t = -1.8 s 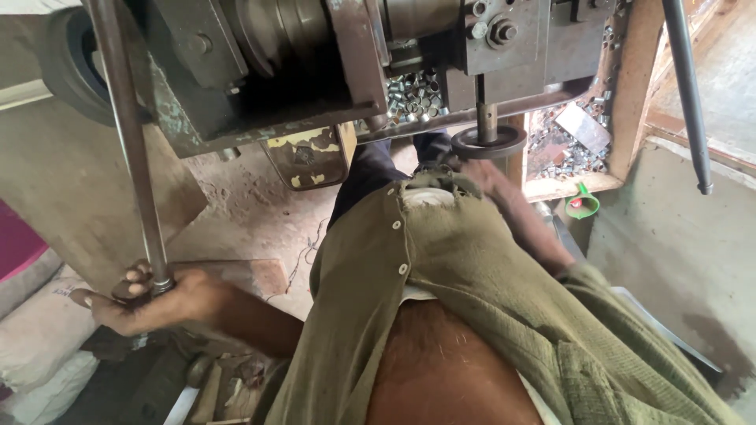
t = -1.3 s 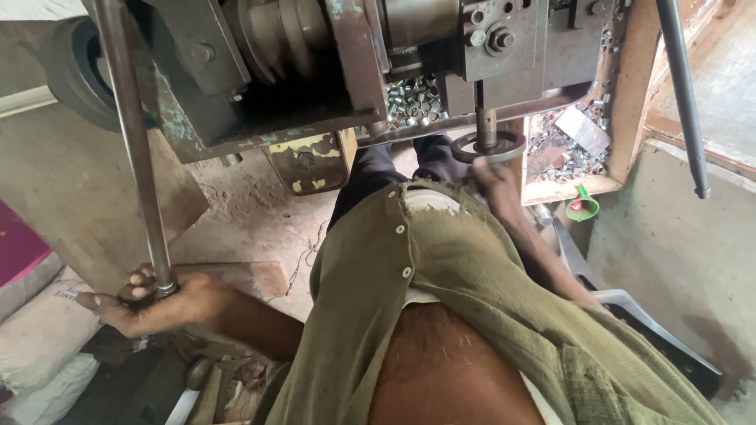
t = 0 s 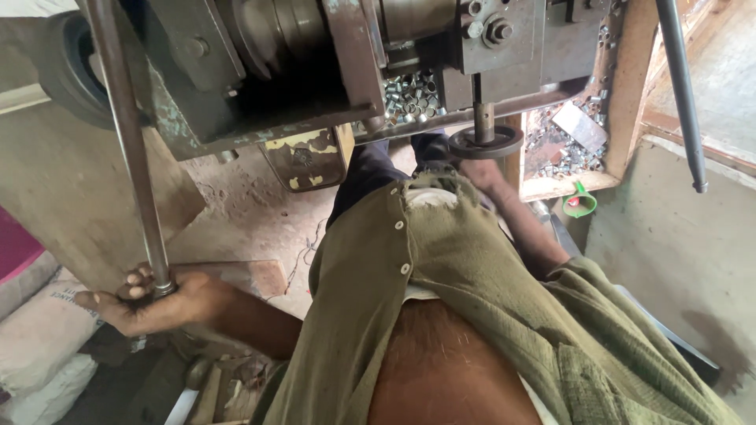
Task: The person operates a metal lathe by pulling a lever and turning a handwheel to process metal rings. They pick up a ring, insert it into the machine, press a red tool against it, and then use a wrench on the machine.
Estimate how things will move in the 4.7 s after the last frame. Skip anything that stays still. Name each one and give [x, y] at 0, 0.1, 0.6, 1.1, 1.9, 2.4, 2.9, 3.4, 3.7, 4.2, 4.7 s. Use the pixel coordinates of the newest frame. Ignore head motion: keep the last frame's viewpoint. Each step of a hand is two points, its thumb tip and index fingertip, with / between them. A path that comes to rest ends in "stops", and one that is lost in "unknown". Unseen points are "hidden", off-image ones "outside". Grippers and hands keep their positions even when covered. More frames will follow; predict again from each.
left hand: [148, 281]/[100, 297] [148, 283]/[101, 300] [148, 285]/[112, 294] [128, 282]/[96, 295] [105, 315]/[82, 292] [117, 315]/[106, 289] [126, 312]/[103, 299] [126, 306]/[94, 296] [129, 294]/[101, 296] [109, 317]/[88, 291] [151, 294]/[103, 294]
right hand: [463, 144]/[448, 146] [490, 145]/[485, 146] [468, 145]/[461, 141] [465, 158]/[464, 148] [549, 132]/[507, 149] [471, 156]/[468, 174] [458, 162]/[453, 168] [477, 174]/[471, 159] [459, 158]/[459, 158] [550, 129]/[507, 140] [556, 125]/[505, 136]

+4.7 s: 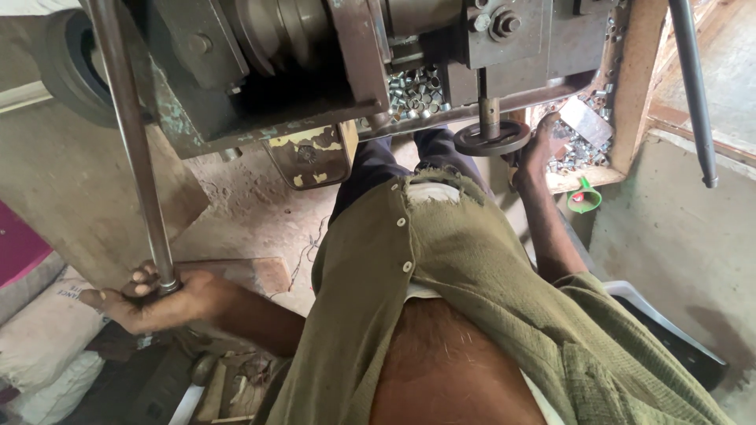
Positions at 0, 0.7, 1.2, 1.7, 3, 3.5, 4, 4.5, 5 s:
left hand: [153, 292]/[105, 292] [142, 286]/[114, 294] [149, 283]/[108, 303] [141, 294]/[108, 298] [136, 296]/[113, 285] [152, 282]/[130, 300] [114, 315]/[102, 291] [114, 311]/[92, 289] [136, 287]/[111, 290]
right hand: [559, 118]/[507, 131] [473, 167]/[463, 172] [457, 171]/[458, 151] [499, 141]/[490, 161] [477, 139]/[477, 144] [481, 140]/[473, 139] [489, 142]/[486, 131] [555, 129]/[513, 133] [563, 123]/[519, 127]

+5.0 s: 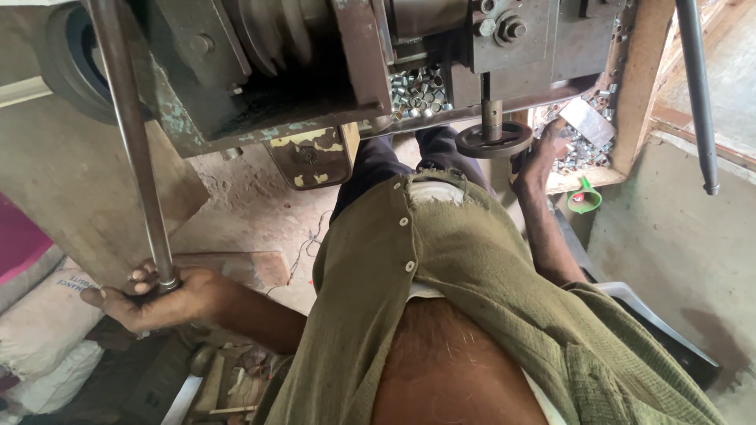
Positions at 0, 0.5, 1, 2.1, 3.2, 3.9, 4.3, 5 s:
left hand: [133, 286]/[109, 289] [167, 279]/[110, 292] [150, 270]/[114, 297] [119, 314]/[106, 292] [139, 285]/[110, 291] [150, 280]/[109, 294] [143, 272]/[111, 299] [110, 313]/[92, 288]
right hand: [565, 126]/[520, 129] [472, 150]/[466, 162] [459, 159]/[455, 162] [549, 132]/[514, 130] [462, 149]/[461, 147] [481, 159]/[475, 153] [471, 154]/[472, 147] [560, 121]/[513, 129]

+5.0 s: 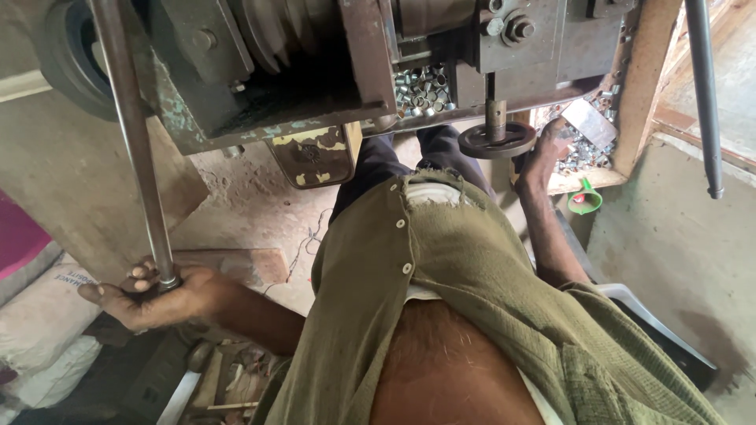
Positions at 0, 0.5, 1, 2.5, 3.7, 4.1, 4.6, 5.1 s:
long steel lever with knob: [138, 142] [150, 131] [167, 127] [171, 131] [173, 135] [185, 129] [181, 124] [179, 123]
black lathe handwheel: [497, 139] [506, 139] [493, 129] [465, 105] [447, 110] [458, 110] [465, 105] [468, 110]
left hand: [107, 306]/[90, 281] [147, 267]/[112, 286] [178, 259]/[148, 281] [159, 236]/[161, 219] [218, 195]/[188, 182] [227, 198]/[199, 184] [224, 203]/[202, 188] [224, 198]/[192, 180]
right hand: [563, 124]/[516, 130] [472, 161]/[475, 141] [466, 148]/[460, 148] [456, 130]/[451, 112] [465, 129]/[459, 130] [456, 119]/[440, 102] [439, 117]/[427, 105] [459, 123]/[459, 112]

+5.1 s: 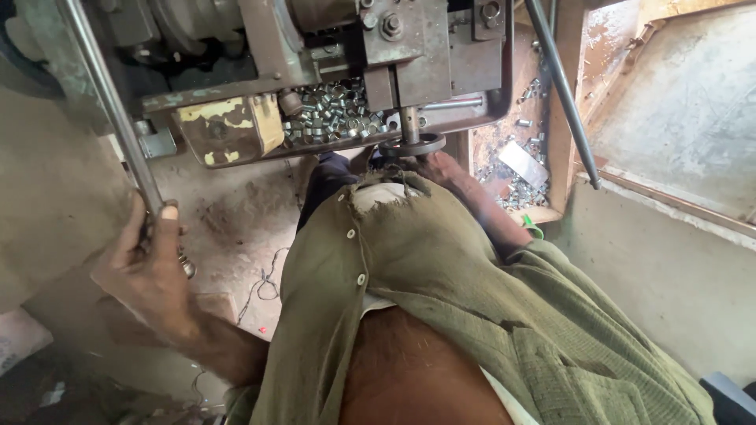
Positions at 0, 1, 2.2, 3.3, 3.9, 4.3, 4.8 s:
long steel lever with knob: [125, 136] [105, 135] [107, 118] [128, 146] [132, 154] stops
small shiny metal ring: hidden hidden [480, 58] [427, 69] [424, 70] [424, 76] [404, 104]
left hand: [168, 212]/[134, 195] [151, 194]/[108, 174] [155, 194]/[113, 169] [165, 189]/[120, 167] [167, 192]/[122, 171] stops
right hand: [406, 158]/[406, 150] outside [518, 55]/[488, 75] [423, 94]/[472, 50] [411, 96]/[470, 39] [410, 100]/[464, 38] [421, 109]/[408, 114]

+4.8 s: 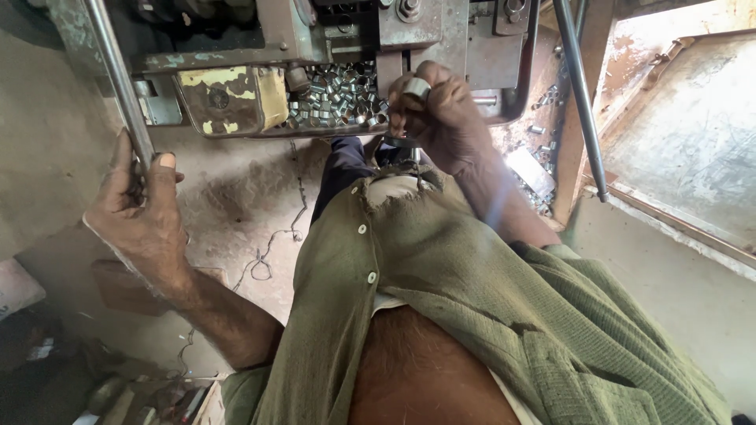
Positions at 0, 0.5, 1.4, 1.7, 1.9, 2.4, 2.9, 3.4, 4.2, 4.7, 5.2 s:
small shiny metal ring: [417, 90] [431, 73] [426, 80] [423, 84] [419, 85] [427, 165] [428, 168] [361, 149] [328, 134] [324, 127] [338, 114]
left hand: [168, 163]/[124, 132] [165, 165]/[125, 137] [166, 165]/[126, 137] [134, 158]/[108, 148] [120, 181]/[119, 179] [429, 175]/[430, 142] [428, 180]/[438, 152] [361, 164]/[357, 130] [329, 149]/[317, 120] [323, 145]/[313, 111] [340, 130]/[331, 99]
right hand: [434, 96]/[421, 101] [472, 58]/[436, 86] [463, 64]/[434, 93] [457, 77]/[428, 96] [447, 75]/[424, 97] [443, 151]/[422, 147] [438, 153]/[417, 149] [478, 105]/[469, 124] [463, 72]/[454, 78] [477, 68]/[475, 75] [495, 168]/[506, 145]

